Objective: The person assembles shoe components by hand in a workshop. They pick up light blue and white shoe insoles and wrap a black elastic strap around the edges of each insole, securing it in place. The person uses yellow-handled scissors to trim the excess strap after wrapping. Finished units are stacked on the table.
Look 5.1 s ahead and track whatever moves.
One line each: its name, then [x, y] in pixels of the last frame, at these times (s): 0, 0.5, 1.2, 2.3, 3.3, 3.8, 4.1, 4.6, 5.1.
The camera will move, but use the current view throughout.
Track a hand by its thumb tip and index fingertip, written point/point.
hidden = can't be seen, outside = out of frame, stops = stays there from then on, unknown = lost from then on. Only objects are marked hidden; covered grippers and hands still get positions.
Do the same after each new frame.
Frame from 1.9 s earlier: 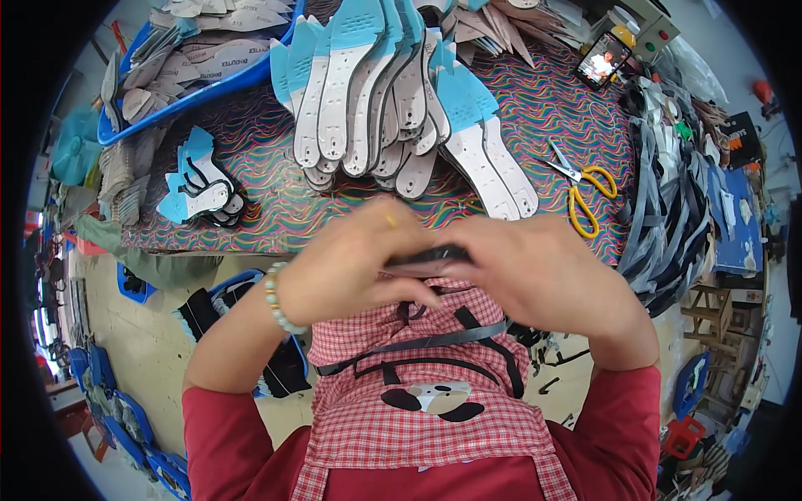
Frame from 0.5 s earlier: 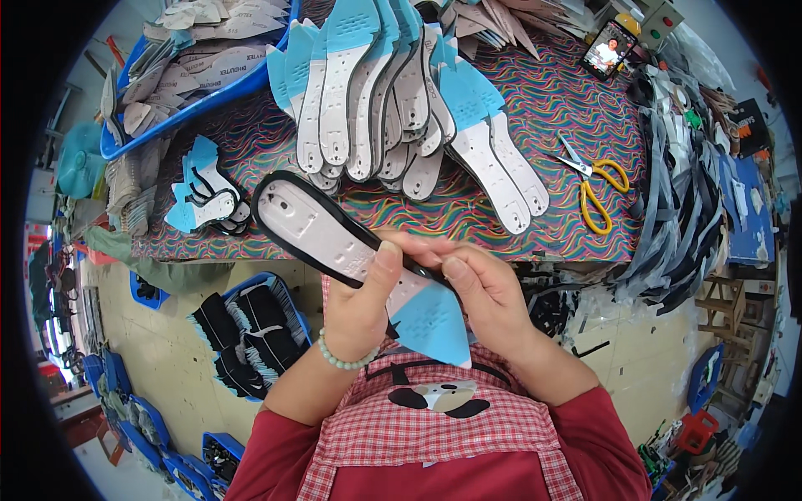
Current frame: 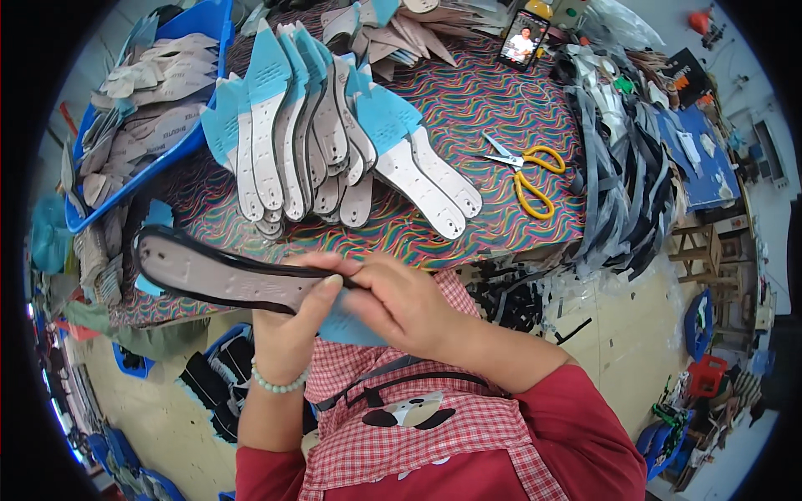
light blue and white insole: [266, 288] [92, 218] [288, 242] [315, 267] [158, 245] stops
yellow-handled scissors: [525, 169] [520, 170] [431, 294] [533, 198] stops
black elastic strap: [341, 281] [269, 163] [330, 208] [393, 240] [336, 250] [361, 273] [368, 313] [472, 315] [438, 329]
left hand: [331, 282]/[331, 259] [78, 162]/[92, 119] [285, 210]/[310, 200] [359, 261]/[369, 244] [215, 291]/[200, 265] [202, 311]/[194, 276] [385, 355]/[390, 311] [322, 403]/[323, 403] [250, 282]/[240, 249]
right hand: [350, 310]/[352, 291] [523, 198]/[538, 163] [420, 328]/[409, 252] [393, 281]/[386, 266] [409, 262]/[397, 236] [454, 291]/[426, 277] [389, 277]/[374, 253] [663, 166]/[669, 153] [445, 203]/[426, 193]

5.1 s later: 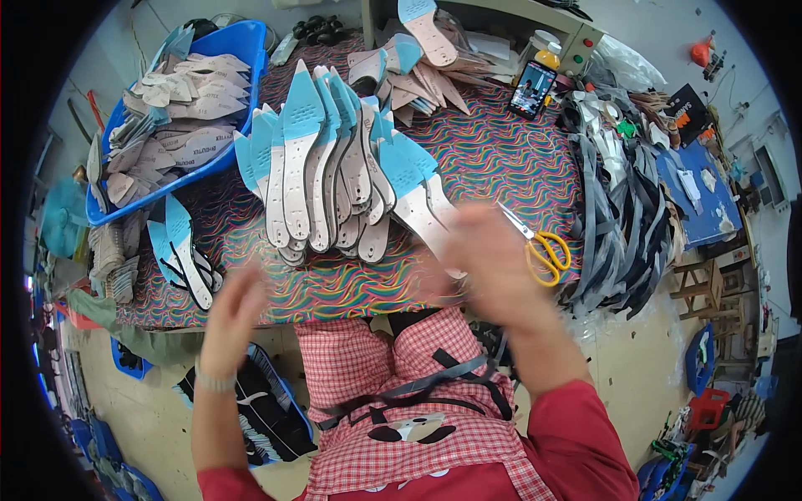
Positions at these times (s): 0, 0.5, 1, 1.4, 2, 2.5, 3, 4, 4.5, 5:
light blue and white insole: [297, 150] [258, 152] [334, 298] [334, 314] [339, 312] [303, 312] [354, 253] [283, 277] [282, 277] [413, 313]
black elastic strap: [445, 351] [361, 311] [378, 337] [382, 320] [364, 332] [364, 328] [393, 272] [376, 301] [389, 301] [420, 310]
left hand: [271, 303]/[263, 271] [256, 174]/[262, 155] [332, 301]/[330, 268] [349, 311]/[348, 294] [350, 308]/[362, 282] [315, 308]/[341, 272] [361, 270]/[348, 239] [317, 272]/[338, 297] [264, 257]/[295, 263] [405, 331]/[407, 300]
right hand: [455, 247]/[440, 238] [319, 239]/[311, 233] [379, 328]/[369, 324] [382, 305]/[379, 293] [374, 308]/[373, 298] [376, 346]/[368, 331] [380, 306]/[390, 292] [387, 310]/[376, 271] [387, 326]/[393, 291] [450, 331]/[446, 297]

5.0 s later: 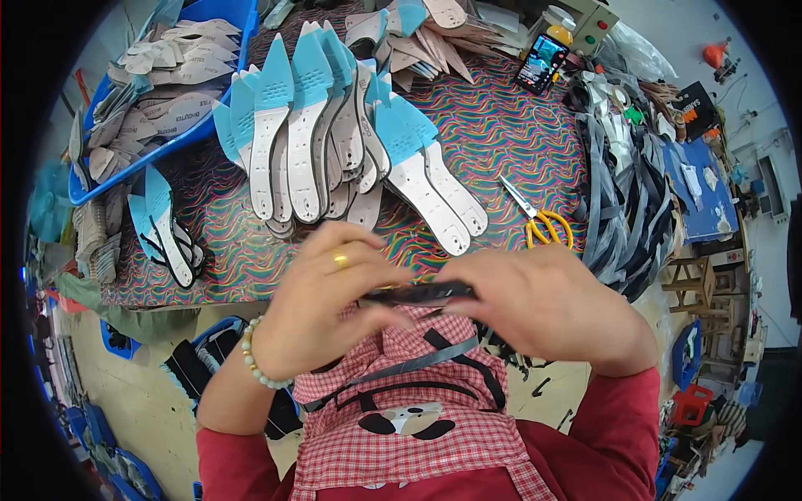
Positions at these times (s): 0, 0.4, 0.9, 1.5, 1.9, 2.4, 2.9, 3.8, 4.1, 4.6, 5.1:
light blue and white insole: [411, 297] [341, 313] [314, 301] [308, 307] [298, 305] [247, 289] [313, 217] [343, 219] [316, 311] [218, 284] [301, 291]
yellow-handled scissors: [536, 217] [536, 217] [536, 217] [536, 217] [536, 217] [534, 218] [519, 250] [535, 225] stops
black elastic strap: [420, 293] [410, 278] [373, 290] [374, 304] [368, 288] [357, 265] [259, 230] [316, 252] [316, 252] [316, 252] [311, 261]
left hand: [399, 314]/[404, 280] [374, 311]/[385, 287] [332, 274]/[349, 256] [334, 292]/[359, 284] [364, 300]/[369, 278] [246, 265]/[263, 237] [327, 203]/[337, 194] [378, 226]/[393, 232] [212, 288]/[260, 222] [147, 271]/[153, 249] [284, 248]/[294, 217]
right hand: [452, 318]/[450, 279] [415, 274]/[408, 249] [365, 302]/[374, 287] [385, 304]/[373, 303] [378, 300]/[374, 295] [522, 241]/[529, 218] [495, 272]/[515, 229] [516, 243]/[512, 226] [376, 309]/[382, 302] [399, 208]/[411, 190] [344, 293]/[332, 286]

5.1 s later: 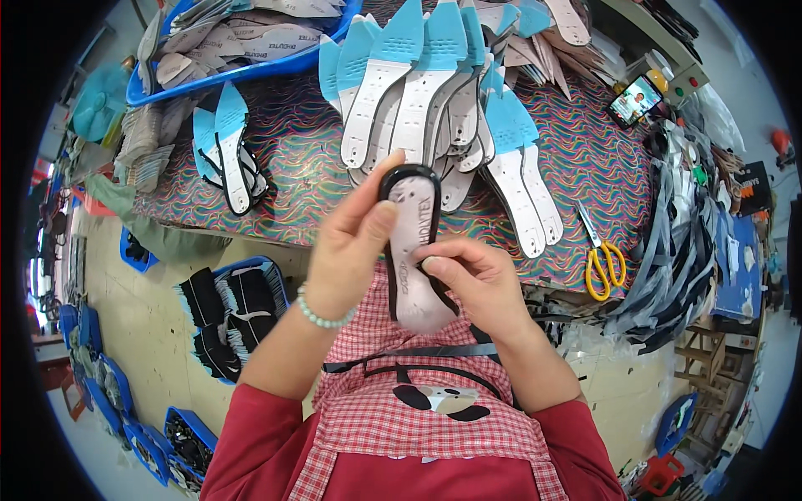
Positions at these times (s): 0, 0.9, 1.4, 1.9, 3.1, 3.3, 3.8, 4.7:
light blue and white insole: [414, 250] [282, 144] stops
light blue and white insole: [380, 83] [380, 83] [383, 76] [334, 131] [425, 250] [402, 253] [447, 215] [384, 191]
black elastic strap: [399, 223] [391, 241] [421, 260] [417, 229] [461, 286] [445, 289] [478, 247] [450, 267]
left hand: [387, 202]/[400, 175] [449, 303]/[464, 255] [369, 111]/[342, 83] [304, 152]/[322, 119] [436, 248]/[472, 223] [412, 246]/[454, 219] [460, 211]/[453, 186] [419, 209]/[435, 230]
right hand: [431, 264]/[419, 255] [567, 231]/[558, 216] [376, 171]/[368, 160] [410, 202]/[406, 193] [460, 262]/[449, 245] [457, 294]/[456, 278] [453, 279]/[466, 273] [456, 272]/[465, 224]

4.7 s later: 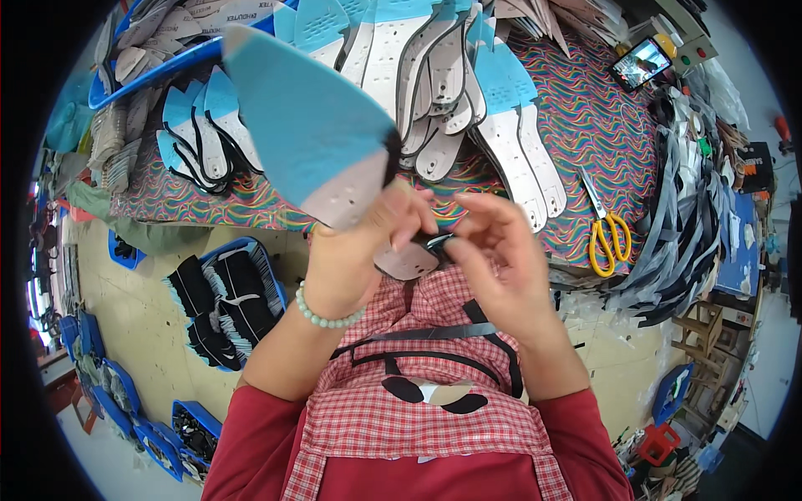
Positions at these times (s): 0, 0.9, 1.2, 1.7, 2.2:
light blue and white insole: [345, 163] [449, 276] [435, 284] [434, 273] [449, 270]
black elastic strap: [439, 245] [457, 261] [507, 265] [488, 273] [497, 291]
left hand: [393, 183]/[416, 207] [431, 285]/[432, 247] [450, 300]/[455, 280] [438, 243]/[452, 216] [436, 263]/[485, 237]
right hand: [445, 254]/[454, 196] [471, 297]/[472, 252] [520, 270]/[522, 210] [448, 266]/[459, 249] [458, 290]/[467, 272]

